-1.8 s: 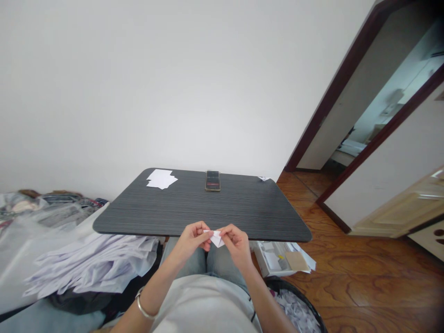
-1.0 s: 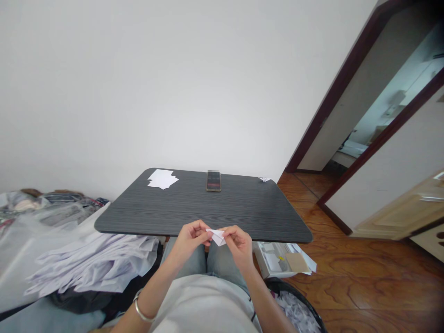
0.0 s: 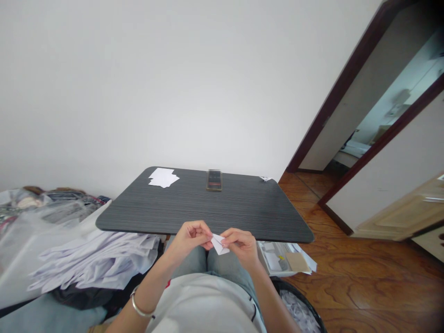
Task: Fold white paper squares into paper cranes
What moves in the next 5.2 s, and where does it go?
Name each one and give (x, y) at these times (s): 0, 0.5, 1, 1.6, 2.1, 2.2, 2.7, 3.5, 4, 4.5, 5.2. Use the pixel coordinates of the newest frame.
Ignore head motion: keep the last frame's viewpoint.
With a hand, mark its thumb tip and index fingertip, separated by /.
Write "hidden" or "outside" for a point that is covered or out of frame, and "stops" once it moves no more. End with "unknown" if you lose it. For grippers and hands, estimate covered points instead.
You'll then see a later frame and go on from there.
left hand: (215, 236)/(210, 237) (215, 229)/(212, 230) (216, 229)/(213, 234) (212, 226)/(212, 233) (217, 231)/(213, 236) (217, 231)/(213, 236) (217, 232)/(212, 236) (216, 229)/(211, 233) (218, 228)/(213, 237) (217, 229)/(214, 235) (221, 238)/(216, 232)
right hand: (222, 243)/(220, 247) (223, 239)/(218, 244) (223, 238)/(218, 244) (223, 238)/(219, 243) (223, 238)/(218, 244) (224, 238)/(219, 244) (223, 240)/(220, 245) (218, 235)/(218, 240) (217, 236)/(219, 241) (219, 232)/(219, 239) (223, 231)/(223, 242)

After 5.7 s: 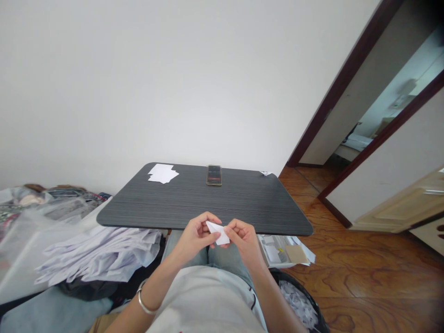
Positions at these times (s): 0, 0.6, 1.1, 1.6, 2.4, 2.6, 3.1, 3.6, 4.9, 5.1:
partly folded white paper: (219, 233) (215, 227) (217, 231) (218, 231) (219, 223) stops
left hand: (223, 234)/(220, 226) (215, 222)/(213, 221) (219, 225)/(220, 225) (219, 225)/(221, 226) (222, 229)/(218, 226) (223, 228)/(218, 226) (222, 228)/(218, 227) (222, 228)/(216, 231) (218, 227)/(213, 235) (218, 226)/(214, 234)
right hand: (224, 227)/(226, 236) (221, 229)/(220, 234) (220, 229)/(222, 235) (222, 227)/(224, 234) (227, 221)/(228, 230) (227, 221)/(228, 231) (233, 218)/(227, 228) (228, 221)/(226, 232) (220, 227)/(220, 236) (221, 225)/(221, 236)

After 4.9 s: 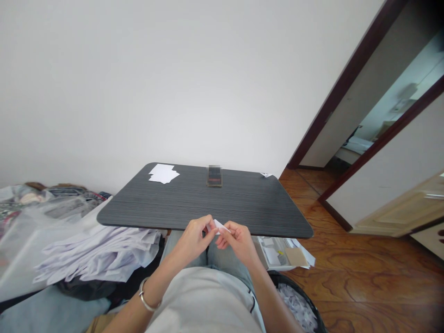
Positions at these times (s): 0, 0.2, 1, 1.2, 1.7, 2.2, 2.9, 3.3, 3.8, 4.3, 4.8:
left hand: (217, 228)/(213, 236) (218, 227)/(213, 235) (218, 227)/(212, 224) (217, 227)/(210, 221) (222, 233)/(217, 219) (218, 233)/(218, 219) (219, 232)/(216, 239) (218, 234)/(215, 241) (218, 234)/(213, 242) (213, 225)/(213, 236) (215, 229)/(216, 227)
right hand: (220, 228)/(220, 237) (220, 226)/(220, 237) (221, 226)/(221, 240) (221, 226)/(221, 239) (220, 226)/(221, 240) (221, 226)/(222, 238) (216, 230)/(219, 239) (219, 236)/(218, 243) (223, 241)/(213, 237) (223, 230)/(220, 239) (224, 225)/(221, 238)

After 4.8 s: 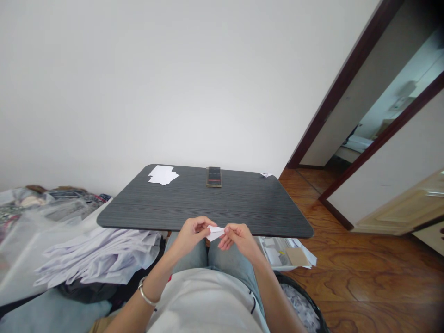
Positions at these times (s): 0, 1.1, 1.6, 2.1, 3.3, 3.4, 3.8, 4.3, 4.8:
partly folded white paper: (216, 232) (219, 228) (214, 228) (214, 229) (218, 223) (220, 223) (220, 223) (217, 224) (212, 225)
left hand: (214, 229)/(216, 227) (215, 228)/(218, 232) (213, 219)/(211, 216) (213, 220)/(213, 217) (217, 229)/(218, 219) (215, 230)/(219, 218) (212, 233)/(219, 215) (209, 227)/(215, 211) (208, 223)/(216, 217)
right hand: (224, 226)/(221, 238) (219, 232)/(215, 234) (217, 232)/(215, 231) (218, 232)/(216, 231) (223, 226)/(224, 233) (223, 226)/(224, 233) (221, 228)/(223, 235) (221, 229)/(221, 235) (218, 229)/(218, 234)

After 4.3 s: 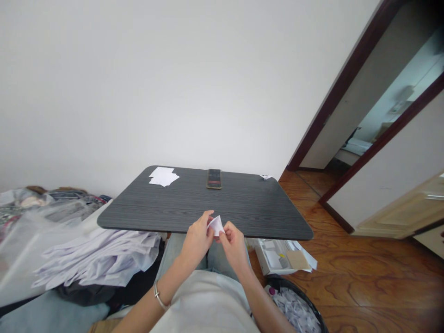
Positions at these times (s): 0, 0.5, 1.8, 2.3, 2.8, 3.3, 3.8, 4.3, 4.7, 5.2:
left hand: (209, 229)/(214, 213) (207, 225)/(216, 219) (212, 229)/(221, 221) (211, 229)/(221, 225) (211, 228)/(218, 233) (218, 227)/(219, 212) (215, 228)/(219, 213) (213, 226)/(218, 212) (214, 224)/(217, 216) (213, 221)/(216, 217)
right hand: (220, 231)/(221, 237) (217, 230)/(218, 235) (221, 229)/(213, 225) (222, 226)/(214, 226) (222, 226)/(217, 222) (226, 228)/(220, 221) (226, 229)/(220, 220) (224, 230)/(219, 221) (221, 230)/(214, 232) (216, 231)/(209, 234)

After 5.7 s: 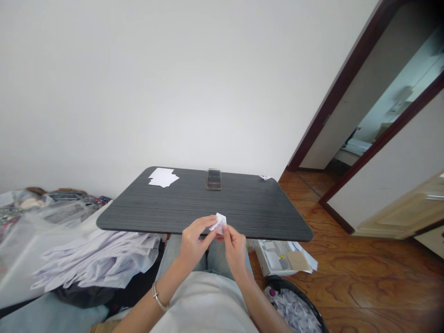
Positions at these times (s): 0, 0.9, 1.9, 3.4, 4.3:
partly folded white paper: (219, 223) (219, 224) (213, 226) (212, 229) (210, 231)
right hand: (224, 227)/(216, 234) (223, 224)/(217, 236) (216, 229)/(209, 236) (212, 232)/(206, 236) (209, 234)/(204, 238)

